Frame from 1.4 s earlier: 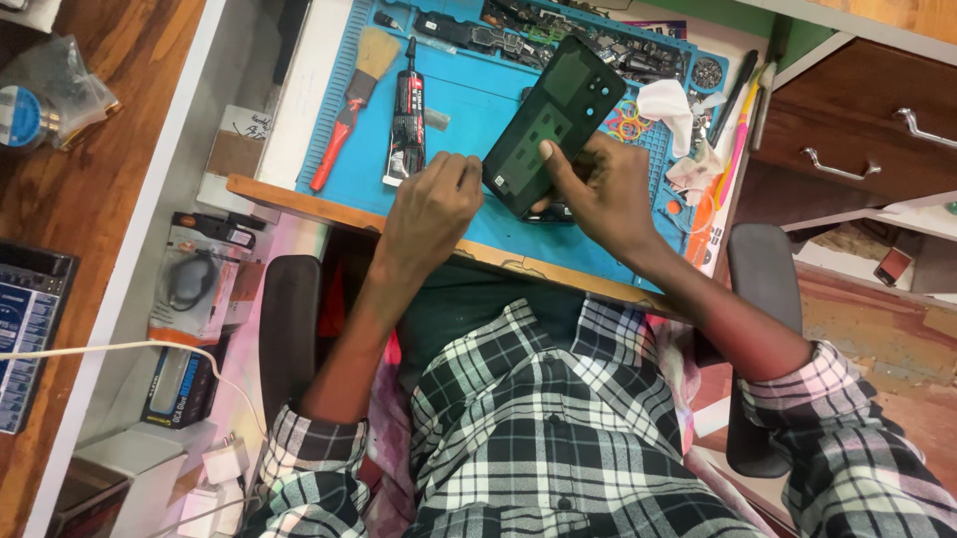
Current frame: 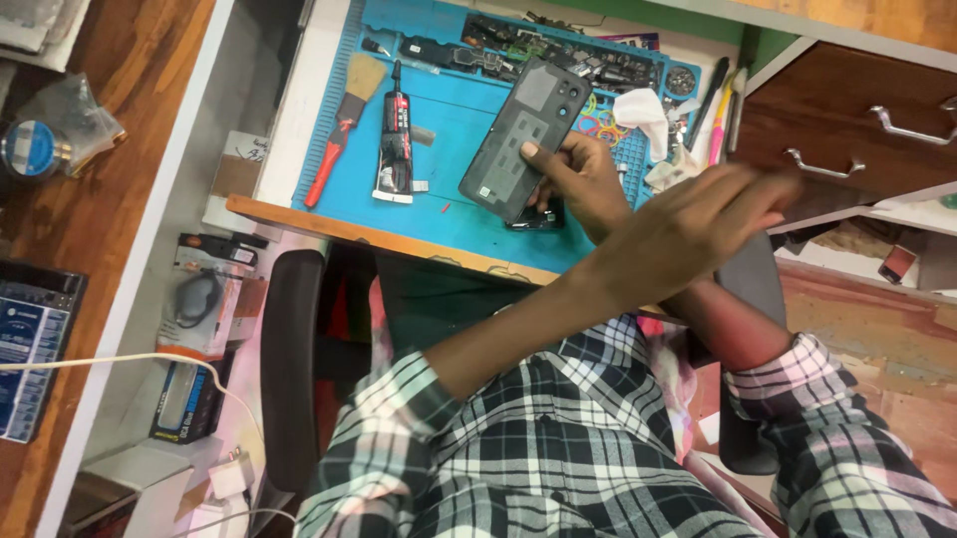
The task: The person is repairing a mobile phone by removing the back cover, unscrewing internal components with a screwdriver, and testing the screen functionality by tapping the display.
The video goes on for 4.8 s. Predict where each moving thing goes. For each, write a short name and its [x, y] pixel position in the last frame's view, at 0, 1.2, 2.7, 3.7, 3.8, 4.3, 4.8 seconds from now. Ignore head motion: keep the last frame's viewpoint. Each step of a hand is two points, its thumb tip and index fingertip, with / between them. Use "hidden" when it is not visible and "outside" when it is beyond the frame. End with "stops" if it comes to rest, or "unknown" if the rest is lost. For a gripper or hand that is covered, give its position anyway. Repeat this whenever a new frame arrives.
black phone back cover: [525, 139] [534, 141] [552, 122] [527, 150] [529, 143] [531, 153] [548, 143]
left hand: [754, 225]/[776, 174] [487, 158]/[479, 161] [529, 96]/[518, 74] [495, 155]/[481, 155] [493, 152]/[481, 152] [470, 108]/[467, 102] [547, 118]/[536, 113]
right hand: [532, 151]/[528, 158] [530, 153]/[528, 163] [554, 142]/[547, 152] [523, 158]/[522, 169] [525, 155]/[522, 165] [537, 154]/[529, 162] [546, 159]/[543, 164]

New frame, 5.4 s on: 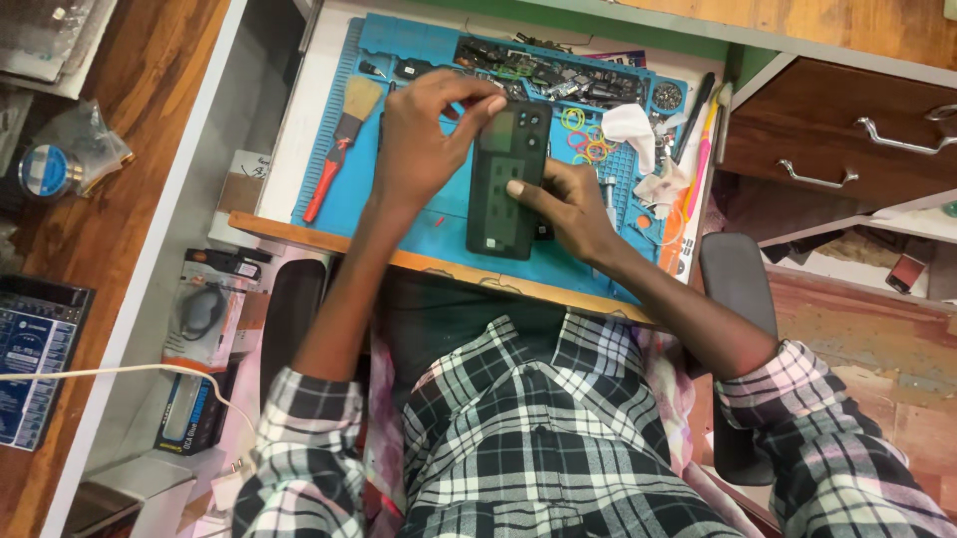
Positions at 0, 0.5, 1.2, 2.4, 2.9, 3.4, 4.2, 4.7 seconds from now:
left hand: [502, 101]/[497, 85] [464, 132]/[464, 123] [472, 139]/[469, 145] [470, 125]/[459, 133] [434, 67]/[434, 75] [659, 154]/[681, 107] [494, 160]/[519, 142] [526, 164]/[530, 103]
right hand: [519, 188]/[513, 189] [521, 194]/[514, 192] [531, 183]/[521, 186] [521, 190]/[515, 194] [528, 184]/[521, 191] [542, 189]/[530, 182] [538, 151]/[528, 168] [554, 125]/[551, 115]

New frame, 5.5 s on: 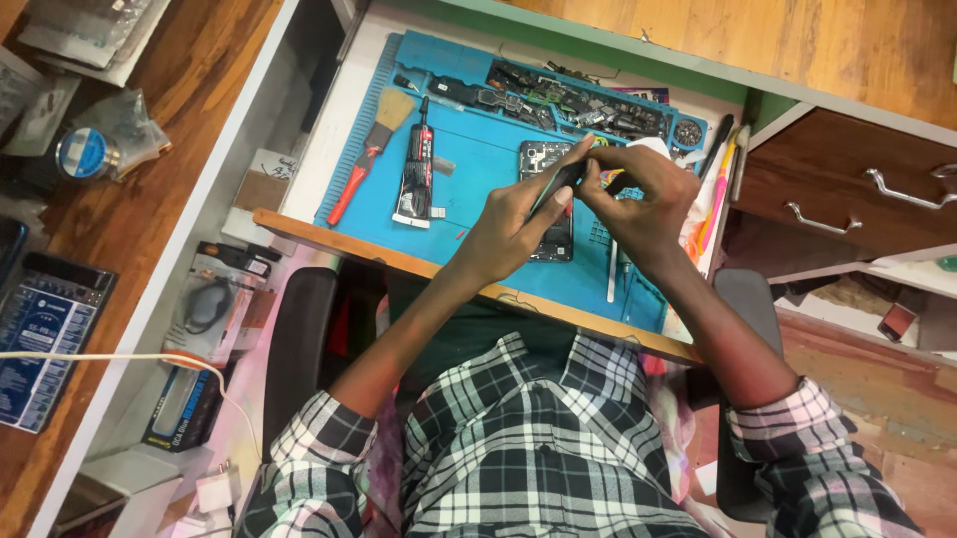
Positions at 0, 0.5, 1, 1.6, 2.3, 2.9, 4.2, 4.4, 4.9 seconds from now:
black phone back cover: [553, 191] [540, 203] [526, 206] [545, 201] [524, 208] [505, 207] [528, 207] stops
left hand: [570, 192]/[580, 136] [546, 198]/[563, 189] [532, 193]/[553, 185] [555, 213]/[560, 187] [525, 194]/[544, 178] [463, 170]/[525, 154] [543, 249]/[545, 235] [546, 252]/[548, 240] [545, 251]/[541, 250]
right hand: [589, 164]/[593, 152] [581, 164]/[585, 152] [605, 140]/[603, 134] [580, 163]/[588, 153] [628, 152]/[629, 161] [822, 115]/[762, 136] [549, 200]/[551, 187] [551, 199]/[555, 184] [567, 193]/[564, 186]

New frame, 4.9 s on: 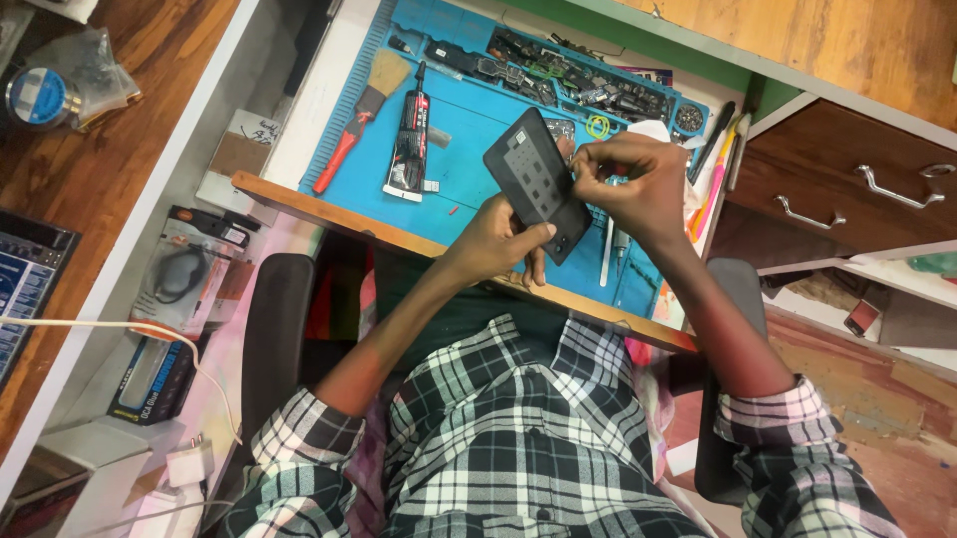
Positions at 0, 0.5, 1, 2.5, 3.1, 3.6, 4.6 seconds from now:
black phone back cover: [537, 185] [529, 177] [529, 179] [539, 188] [547, 191] [548, 191] [651, 470]
left hand: [552, 231]/[547, 229] [543, 224]/[553, 167] [539, 219]/[557, 159] [553, 231]/[558, 193] [556, 239]/[564, 204] [553, 235]/[562, 200] [711, 447]/[748, 339]
right hand: [579, 169]/[577, 162] [639, 140]/[645, 171] [765, 103]/[726, 92] [573, 177]/[575, 170] [567, 183]/[568, 162] [598, 165]/[597, 170] [818, 103]/[823, 91]

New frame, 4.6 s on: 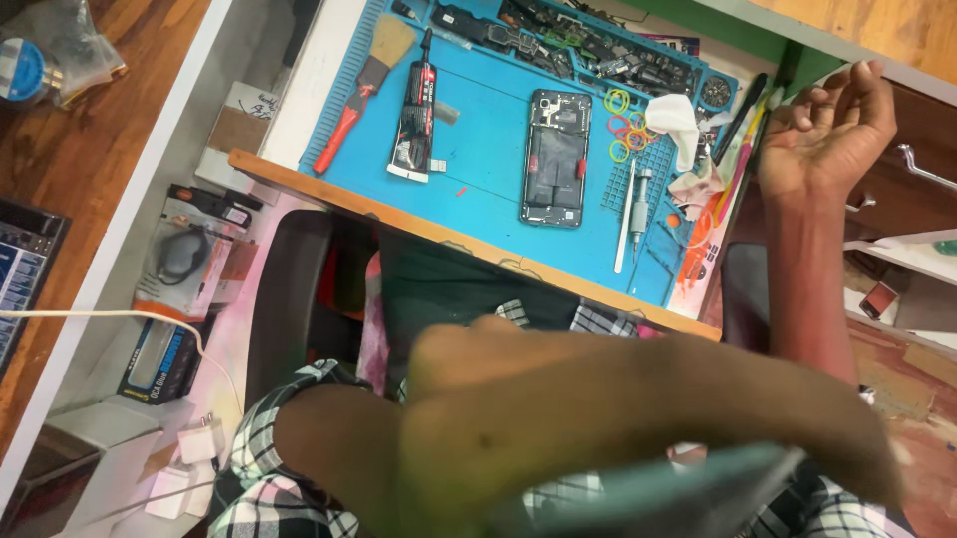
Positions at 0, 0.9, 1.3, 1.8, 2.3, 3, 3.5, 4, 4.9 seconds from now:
black phone back cover: [658, 493] hidden hidden hidden [521, 154] [548, 203] [498, 163] [483, 161] [487, 167]
left hand: [726, 468]/[781, 359] [785, 522]/[870, 441] [774, 517]/[851, 436] [771, 481]/[831, 385] [606, 224]/[563, 99] [538, 159]/[565, 137] [507, 146]/[508, 110] [499, 153]/[485, 103] [501, 155]/[494, 102]
right hand: [868, 70]/[873, 57] [849, 78]/[850, 60] [850, 82]/[849, 65] [847, 84]/[846, 68] [734, 86]/[685, 98] [599, 144]/[594, 140] [549, 190]/[553, 167] [538, 202]/[546, 194] [543, 154]/[538, 151]

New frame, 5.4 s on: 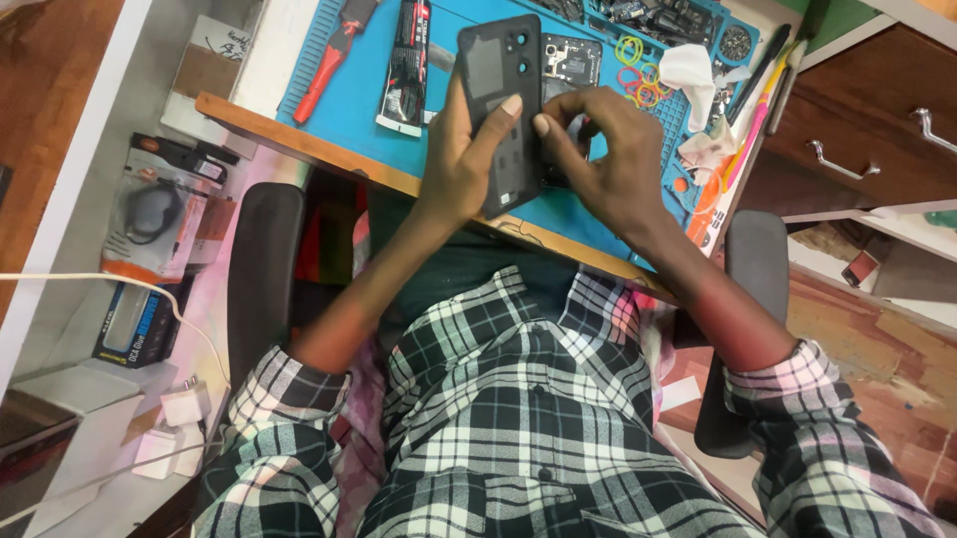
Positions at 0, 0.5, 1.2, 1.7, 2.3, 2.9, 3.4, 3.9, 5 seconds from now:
black phone back cover: [504, 115] [482, 83] [462, 78] stops
opened phone with exposed battery: [568, 82] [568, 82] [548, 119] [557, 103] [556, 104] [540, 107] [526, 121] [549, 121] [540, 122]
left hand: [513, 105]/[502, 55] [489, 81]/outside [553, 116]/[544, 96] [542, 128]/[538, 82] [537, 132]/[530, 73] [539, 153]/[515, 73] [535, 108]/[520, 103] [520, 112]/[527, 90] [551, 135]/[531, 87]
right hand: [545, 119]/[552, 112] [518, 133]/[606, 72] [548, 152]/[611, 50] [600, 129]/[589, 88] [608, 120]/[590, 87] [591, 130]/[573, 95] [567, 132]/[562, 118] [587, 128]/[577, 108] [586, 130]/[570, 102]

